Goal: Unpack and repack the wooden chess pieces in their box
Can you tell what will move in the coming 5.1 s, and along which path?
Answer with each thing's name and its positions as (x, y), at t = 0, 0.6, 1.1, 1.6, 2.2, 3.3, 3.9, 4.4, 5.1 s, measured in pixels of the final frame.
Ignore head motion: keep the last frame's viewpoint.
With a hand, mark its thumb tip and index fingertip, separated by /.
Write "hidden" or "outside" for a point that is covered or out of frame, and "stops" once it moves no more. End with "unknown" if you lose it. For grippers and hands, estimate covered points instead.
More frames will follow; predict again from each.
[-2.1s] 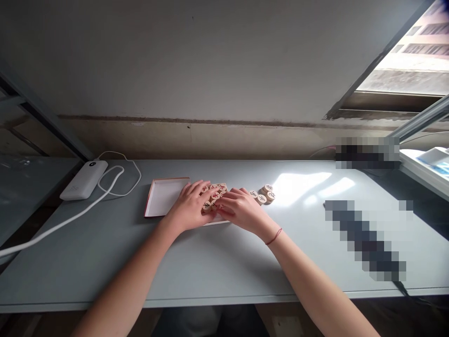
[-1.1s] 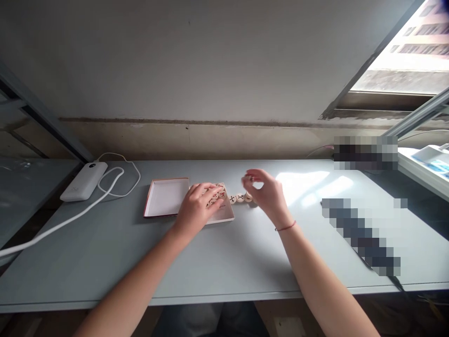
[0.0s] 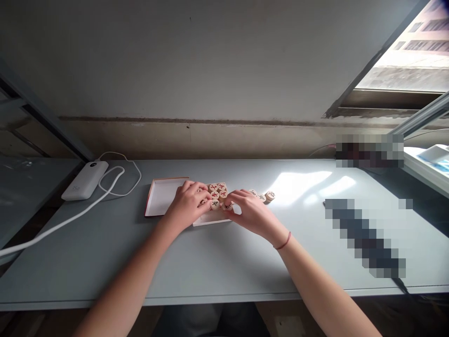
round wooden chess piece: hidden hidden (197, 202) (201, 213) (197, 219) stops
round wooden chess piece: hidden hidden hidden hidden (247, 195) (250, 197) (237, 194) (224, 197) (219, 208)
left hand: (209, 200)/(210, 202) (207, 200)/(207, 202) (202, 203)/(205, 199) (202, 217)/(203, 217) (198, 223)/(197, 220) (202, 200)/(210, 199) (210, 210)/(215, 201) (212, 215)/(214, 213) (209, 223)/(209, 211)
right hand: (229, 210)/(226, 211) (234, 202)/(229, 199) (231, 199)/(228, 194) (234, 197)/(230, 194) (213, 212)/(215, 212) (254, 201)/(248, 200) (237, 200)/(234, 196) (222, 205)/(225, 201) (215, 219)/(217, 216)

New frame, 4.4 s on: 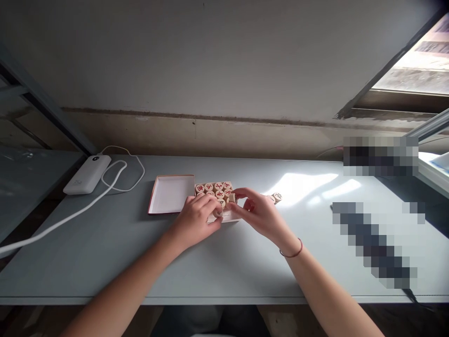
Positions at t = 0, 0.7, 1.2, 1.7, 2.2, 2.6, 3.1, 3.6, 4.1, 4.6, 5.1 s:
round wooden chess piece: (232, 198) (225, 207) (214, 214) stops
round wooden chess piece: (267, 200) (267, 200) (267, 200) (267, 200) (248, 202) (233, 209) (226, 213) stops
round wooden chess piece: (276, 198) (276, 198) (276, 198) (276, 198) (276, 198) (276, 198) (276, 198) (276, 198) (267, 198) (258, 198) (246, 199)
left hand: (218, 214)/(220, 213) (214, 222)/(214, 210) (213, 222)/(214, 211) (218, 225)/(222, 209) (223, 217)/(224, 202) (225, 215)/(228, 208) (225, 219)/(226, 216) (224, 219)/(223, 206) (225, 222)/(226, 210) (228, 220)/(229, 207) (232, 214)/(231, 213)
right hand: (230, 205)/(231, 201) (221, 219)/(223, 216) (223, 218)/(218, 220) (261, 203)/(252, 193) (248, 203)/(245, 204) (236, 207)/(233, 206) (243, 206)/(235, 203) (229, 216)/(230, 216) (253, 199)/(252, 193) (257, 201)/(254, 199) (242, 202)/(242, 198)

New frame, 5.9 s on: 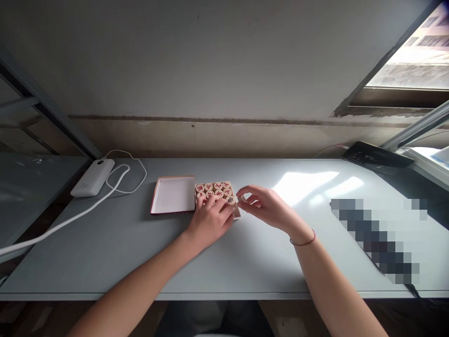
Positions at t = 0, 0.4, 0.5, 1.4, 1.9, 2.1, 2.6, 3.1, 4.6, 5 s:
Chinese chess box lid: (173, 195) (173, 195) (173, 195) (174, 195) (160, 180) (186, 226) (212, 194) (217, 200) (218, 193) (218, 193)
round wooden chess piece: (238, 200) (237, 203) (236, 207) (232, 210) (232, 210) hidden hidden hidden hidden hidden
left hand: (230, 213)/(233, 212) (231, 213)/(230, 215) (231, 214)/(231, 215) (185, 184)/(181, 177) (161, 171)/(175, 175) unknown
right hand: (240, 203)/(238, 202) (240, 204)/(237, 204) (241, 207)/(236, 206) (236, 205)/(233, 206) (232, 204)/(229, 203) (210, 224)/(202, 214) (231, 193)/(230, 183) (234, 199)/(228, 191) (239, 182)/(242, 191) (239, 184)/(243, 193)

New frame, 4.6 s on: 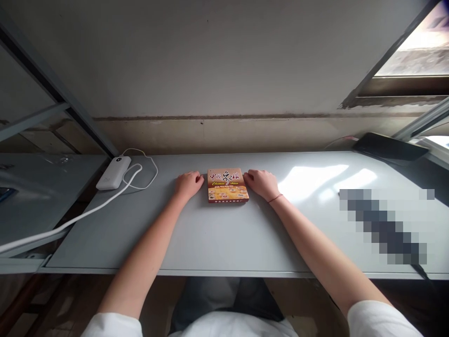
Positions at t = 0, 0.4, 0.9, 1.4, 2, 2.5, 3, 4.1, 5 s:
Chinese chess box lid: (227, 185) (227, 185) (227, 185) (227, 185) (227, 185) (227, 183) (217, 168) (181, 186) (181, 186)
left hand: (201, 177)/(199, 183) (201, 178)/(200, 184) (201, 178)/(199, 184) (201, 178)/(199, 184) (203, 173)/(202, 180) (217, 180)/(217, 176) (222, 180)/(215, 152) (207, 178)/(209, 175) (207, 182)/(204, 185)
right hand: (247, 175)/(250, 183) (247, 176)/(252, 185) (247, 176)/(252, 185) (247, 177)/(252, 185) (248, 176)/(250, 184) (239, 170)/(235, 177) (239, 175)/(234, 173) (241, 186)/(236, 186) (236, 188)/(231, 189)

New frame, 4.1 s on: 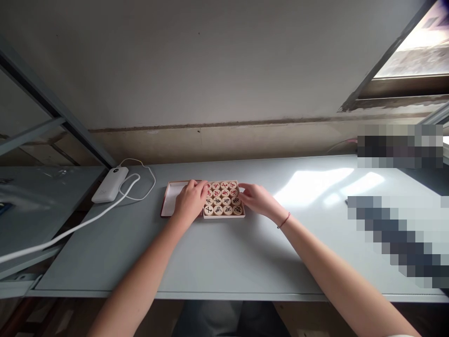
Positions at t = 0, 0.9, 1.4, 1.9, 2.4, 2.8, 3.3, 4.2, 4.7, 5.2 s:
round wooden chess piece: (233, 185) (233, 185) (233, 185) (234, 182) (246, 172) (240, 170) stops
round wooden chess piece: hidden hidden hidden (215, 181) (220, 184) (221, 186) (243, 169) (241, 167) stops
left hand: (204, 188)/(207, 184) (205, 192)/(203, 195) (205, 191)/(206, 193) (217, 184)/(215, 182) (224, 190)/(221, 180) (223, 192)/(223, 182) (217, 191)/(219, 181) (213, 190)/(218, 190) (212, 192)/(212, 192) (214, 191)/(214, 189)
right hand: (241, 196)/(235, 196) (235, 198)/(231, 199) (236, 198)/(231, 196) (235, 186)/(233, 181) (248, 175)/(245, 173) (239, 179)/(236, 172) (244, 170)/(243, 171) (242, 171)/(239, 168) (236, 180)/(236, 168) (229, 185)/(229, 179)

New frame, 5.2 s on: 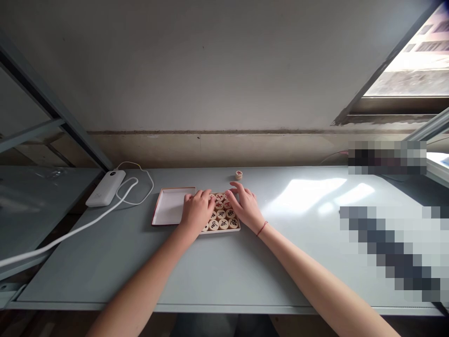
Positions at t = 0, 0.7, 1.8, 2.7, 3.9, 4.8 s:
round wooden chess piece: hidden (237, 182) (245, 178) stops
round wooden chess piece: hidden (214, 188) (214, 193) (245, 175) stops
left hand: (212, 198)/(212, 196) (214, 192)/(216, 186) (218, 198)/(218, 190) (218, 201)/(225, 193) (213, 198)/(212, 202) (221, 189)/(218, 187)
right hand: (227, 192)/(228, 186) (237, 189)/(236, 185) (241, 185)/(238, 178) (247, 179)/(245, 177) (239, 187)/(236, 184) (236, 192)/(234, 188)

